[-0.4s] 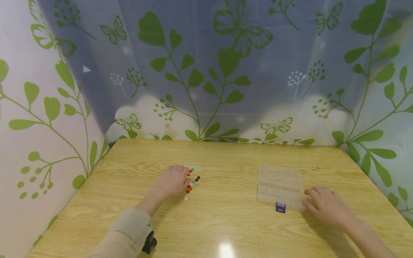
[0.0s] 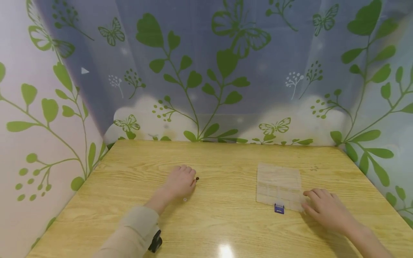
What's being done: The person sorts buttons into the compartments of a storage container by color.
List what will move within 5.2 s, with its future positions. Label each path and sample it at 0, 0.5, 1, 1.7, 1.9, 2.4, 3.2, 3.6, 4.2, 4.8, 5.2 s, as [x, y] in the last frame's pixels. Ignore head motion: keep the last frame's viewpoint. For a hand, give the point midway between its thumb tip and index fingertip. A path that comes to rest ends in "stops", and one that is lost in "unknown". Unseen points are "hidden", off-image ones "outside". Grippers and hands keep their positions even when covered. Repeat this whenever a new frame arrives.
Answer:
black button: [197, 178] [197, 178] [197, 179] [197, 178] [200, 178] [204, 176] [212, 173] [225, 173] [249, 178] [267, 180] [277, 185]
left hand: [195, 177] [199, 177] [200, 177] [199, 177] [199, 177] [197, 175] [212, 171] [224, 171] [247, 175] [263, 176] [273, 181]

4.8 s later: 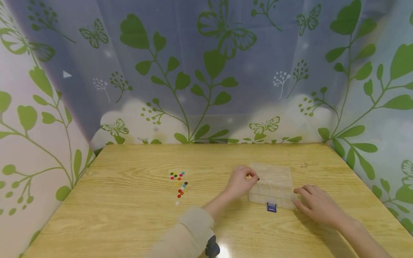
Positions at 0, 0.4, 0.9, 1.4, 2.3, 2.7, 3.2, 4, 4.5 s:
black button: [259, 179] [268, 184] [279, 190] hidden hidden [289, 205] stops
left hand: [255, 175] [265, 180] [274, 186] [281, 191] [285, 195] [280, 188] [264, 182] [227, 164] [210, 162]

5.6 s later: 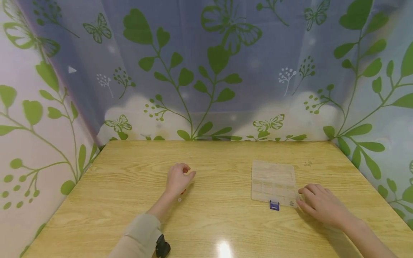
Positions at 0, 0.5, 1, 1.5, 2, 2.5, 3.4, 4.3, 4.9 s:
black button: hidden hidden hidden [189, 179] hidden hidden hidden [203, 169] [218, 170]
left hand: [194, 169] [191, 175] [191, 176] [191, 178] [191, 179] [190, 177] [192, 174] [204, 169] [218, 169]

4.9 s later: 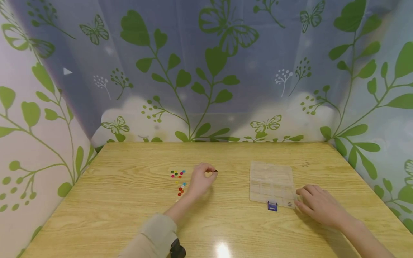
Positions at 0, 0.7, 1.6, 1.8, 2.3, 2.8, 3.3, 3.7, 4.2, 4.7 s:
black button: [216, 171] [238, 174] [258, 178] [263, 180] [273, 184] [282, 189] [289, 194] [291, 195] [286, 201] [286, 201]
left hand: [216, 170] [236, 173] [255, 176] [259, 178] [268, 182] [278, 186] [285, 191] stops

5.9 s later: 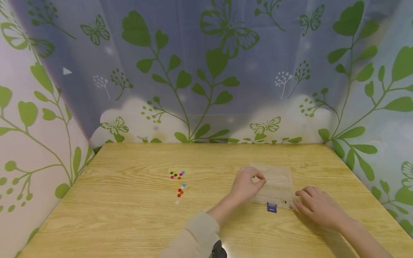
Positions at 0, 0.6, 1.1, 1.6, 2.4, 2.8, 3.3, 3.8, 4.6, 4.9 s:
left hand: [262, 178] [243, 171] [230, 168] [217, 168] [195, 168] [188, 166] [186, 167] [186, 168] stops

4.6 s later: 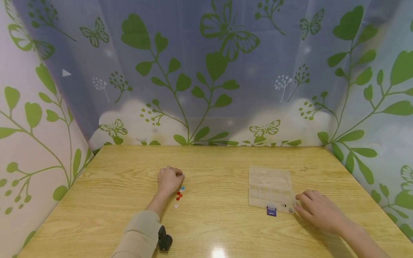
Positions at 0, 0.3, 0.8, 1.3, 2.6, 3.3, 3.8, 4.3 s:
light blue button: hidden [182, 177] hidden hidden hidden [199, 171] [211, 171] [222, 175]
left hand: [185, 173] [185, 174] [185, 174] [185, 175] [196, 174] [199, 171] [210, 171] [221, 174]

